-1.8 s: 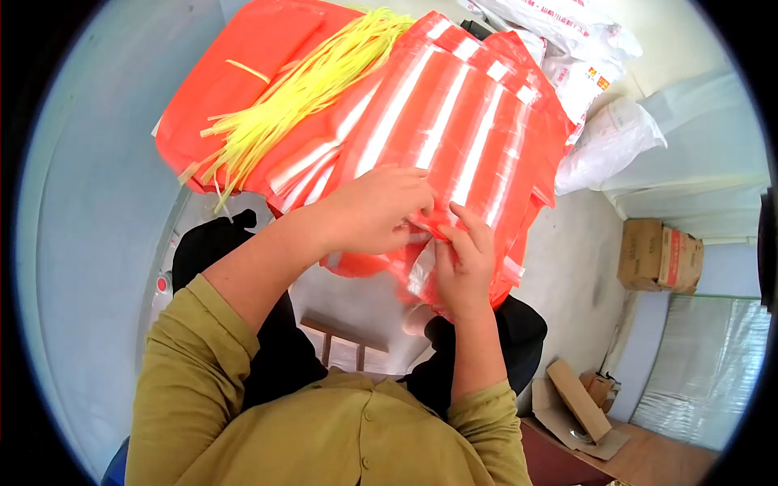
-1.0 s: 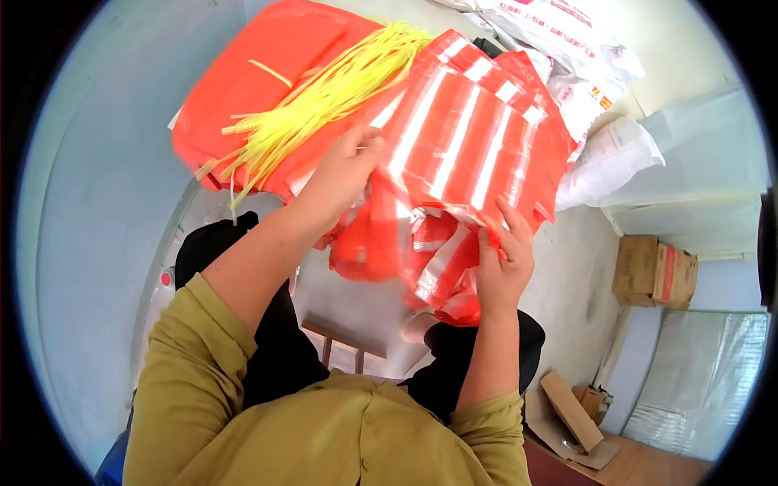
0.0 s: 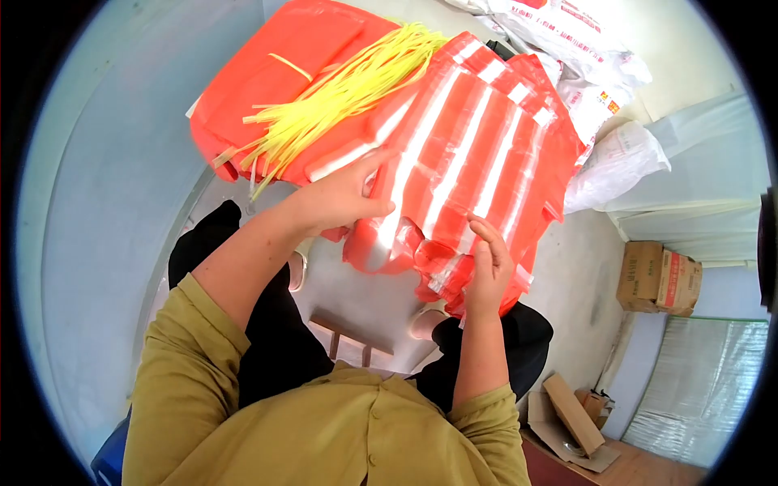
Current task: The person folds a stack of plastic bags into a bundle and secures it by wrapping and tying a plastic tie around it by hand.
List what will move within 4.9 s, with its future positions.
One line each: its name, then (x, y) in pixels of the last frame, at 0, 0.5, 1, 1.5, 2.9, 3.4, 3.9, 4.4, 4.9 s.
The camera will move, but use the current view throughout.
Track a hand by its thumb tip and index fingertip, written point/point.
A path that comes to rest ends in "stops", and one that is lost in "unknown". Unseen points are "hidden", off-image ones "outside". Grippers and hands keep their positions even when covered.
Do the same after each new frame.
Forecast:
red and white striped plastic bag bundle: (463, 164) (459, 169) (471, 151) (475, 159) (483, 164) (488, 171) stops
left hand: (386, 211)/(390, 163) (386, 216)/(401, 184) (406, 198)/(390, 201) (410, 205)/(410, 192) (445, 218)/(449, 214) (450, 213)/(449, 218) stops
right hand: (475, 240)/(470, 223) (394, 253)/(402, 222) (463, 230)/(476, 218) (460, 235)/(462, 235) (528, 253)/(539, 238) (526, 264)/(539, 243) (527, 277)/(536, 252) (534, 253)/(537, 236) (534, 257)/(539, 241)

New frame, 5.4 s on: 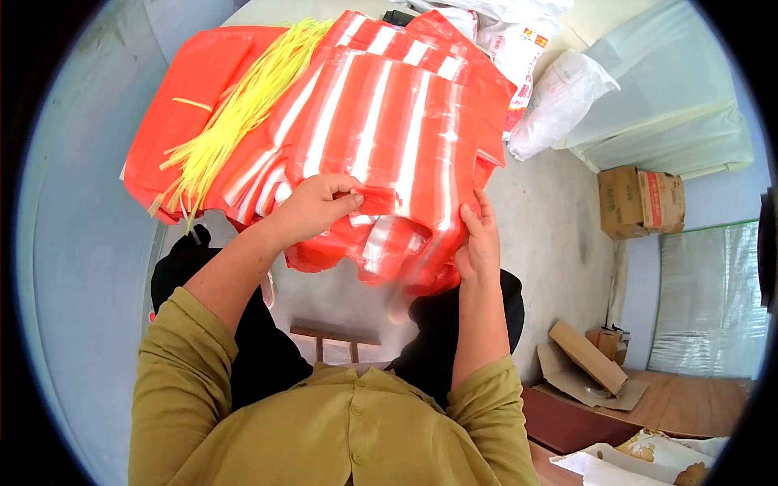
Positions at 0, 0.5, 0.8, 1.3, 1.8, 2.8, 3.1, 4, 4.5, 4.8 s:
left hand: (360, 198)/(363, 203) (352, 226)/(363, 221) (350, 236)/(361, 233) (343, 244)/(345, 236) (352, 237)/(346, 232) (357, 210)/(353, 204) (355, 213)/(365, 199) (351, 205)/(365, 188) (323, 211)/(325, 199) (323, 170)/(313, 169)
right hand: (462, 204)/(475, 186) (433, 296)/(434, 275) (438, 267)/(431, 250) (397, 195)/(381, 192) (389, 196)/(377, 188) (382, 232)/(376, 216) (390, 226)/(378, 207) (394, 219)/(385, 193) (411, 214)/(406, 210) (410, 185)/(407, 182)

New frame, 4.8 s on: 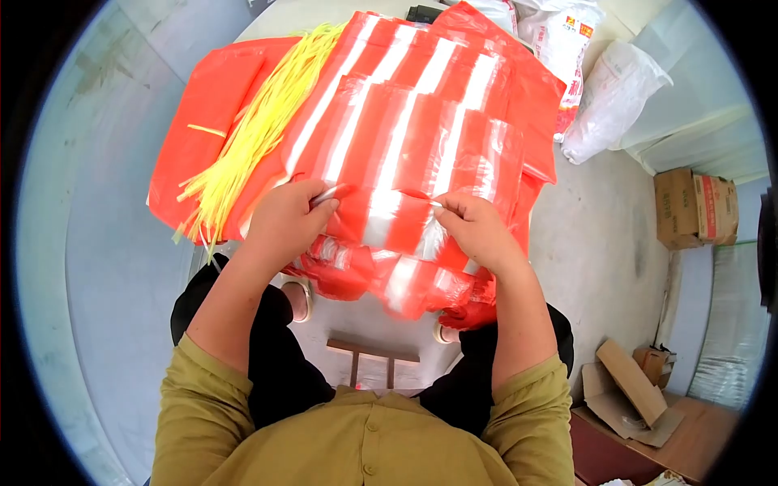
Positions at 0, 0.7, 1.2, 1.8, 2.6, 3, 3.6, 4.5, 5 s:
red and white striped plastic bag bundle: (406, 173) (412, 177) (415, 176) (417, 208) (416, 203) (419, 203) (418, 205) (422, 195) (426, 191)
left hand: (333, 204)/(325, 201) (318, 212)/(315, 192) (309, 220)/(329, 189) (308, 190)/(308, 189) (326, 185)/(326, 165) (384, 244)/(407, 210) (338, 228)/(366, 186) (386, 208)/(417, 175) (375, 194)/(399, 168)
right hand: (438, 215)/(437, 209) (480, 252)/(477, 244) (478, 267)/(474, 234) (499, 246)/(496, 246) (498, 238)/(502, 234) (420, 277)/(427, 226) (459, 253)/(449, 214) (441, 225)/(436, 180) (476, 223)/(462, 189)

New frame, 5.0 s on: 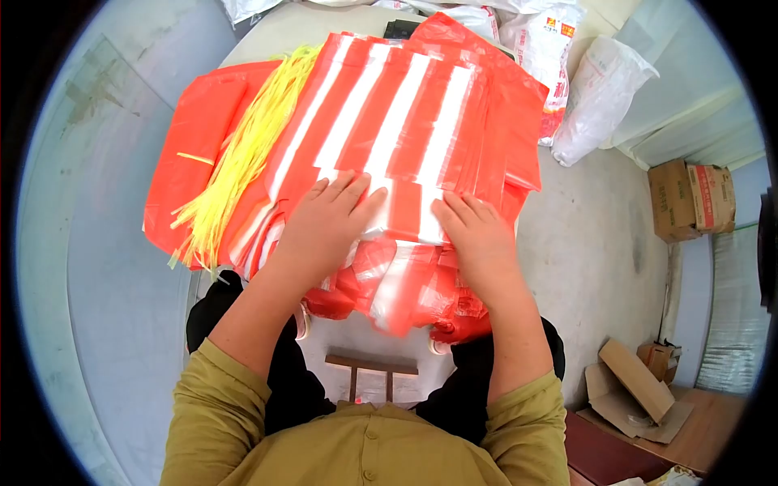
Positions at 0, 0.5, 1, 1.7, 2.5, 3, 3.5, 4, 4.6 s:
red and white striped plastic bag bundle: (404, 210) (418, 232) (407, 234) (409, 226) (410, 225) (411, 230) (426, 226) stops
left hand: (354, 216)/(376, 190) (374, 265)/(377, 215) (390, 257)/(375, 210) (382, 278)/(388, 212) (379, 266)/(391, 222) (374, 265)/(390, 218) (408, 275)/(412, 224) (353, 239)/(353, 197) (294, 151)/(288, 129)
right hand: (456, 238)/(440, 206) (478, 225)/(481, 206) (423, 263)/(414, 250) (417, 237)/(421, 239) (399, 242)/(390, 204) (455, 203)/(474, 174) (422, 229)/(461, 176) (423, 222)/(457, 169) (427, 225)/(462, 173)

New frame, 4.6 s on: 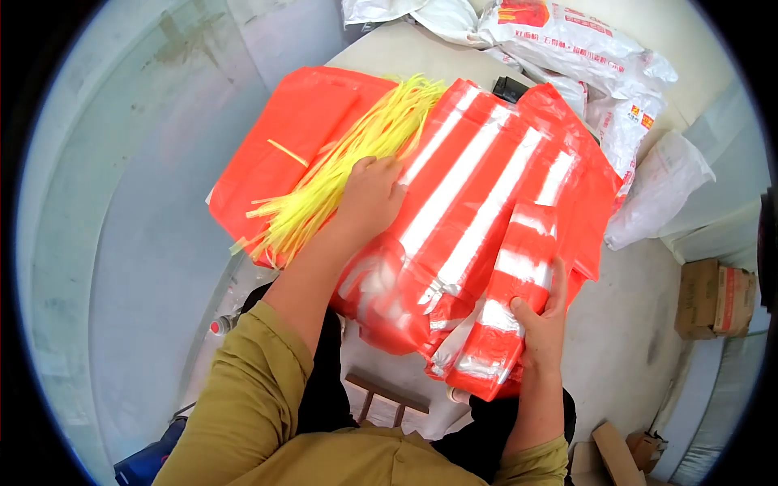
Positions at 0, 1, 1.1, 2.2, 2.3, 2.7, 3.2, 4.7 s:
yellow plastic tie: hidden (472, 230) (452, 236) (530, 293) (517, 288) (510, 239) (497, 255) (506, 289)
left hand: (403, 188)/(402, 163) (507, 288)/(508, 278) (505, 299)/(505, 280) (492, 299)/(494, 253) (498, 302)/(495, 255) (495, 298)/(497, 253) (496, 308)/(516, 295) (498, 284)/(491, 287)
right hand: (515, 300)/(549, 258) (519, 297)/(550, 267) (519, 297)/(547, 265) (546, 304)/(530, 307) (545, 302)/(527, 301) (518, 298)/(515, 269) (493, 296)/(491, 270) (506, 301)/(502, 293)

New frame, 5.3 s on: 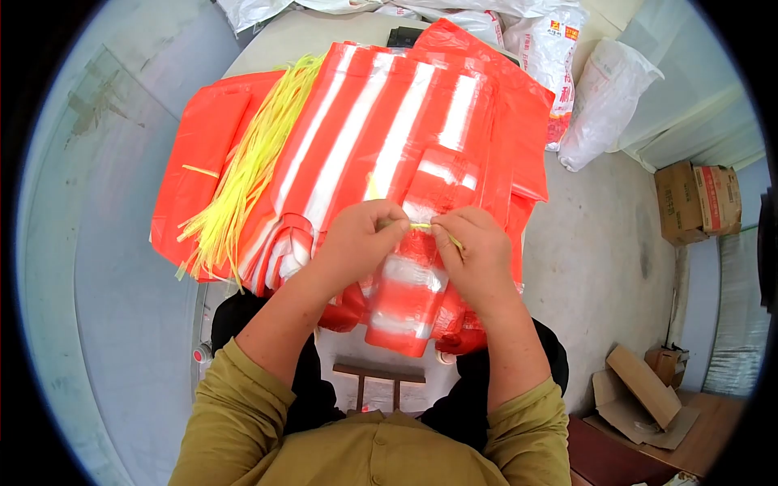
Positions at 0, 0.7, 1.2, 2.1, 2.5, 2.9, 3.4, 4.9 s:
left hand: (405, 226)/(402, 233) (400, 228)/(372, 230) (396, 230)/(386, 228) (410, 232)/(408, 228) (412, 234)/(408, 230) (404, 227)/(399, 229) (390, 218)/(385, 213) (417, 290)/(416, 261)
right hand: (434, 231)/(438, 226) (428, 234)/(427, 242) (410, 245)/(413, 239) (418, 234)/(419, 227) (421, 239)/(416, 220) (418, 246)/(417, 238) (434, 265)/(432, 259) (439, 262)/(455, 219)

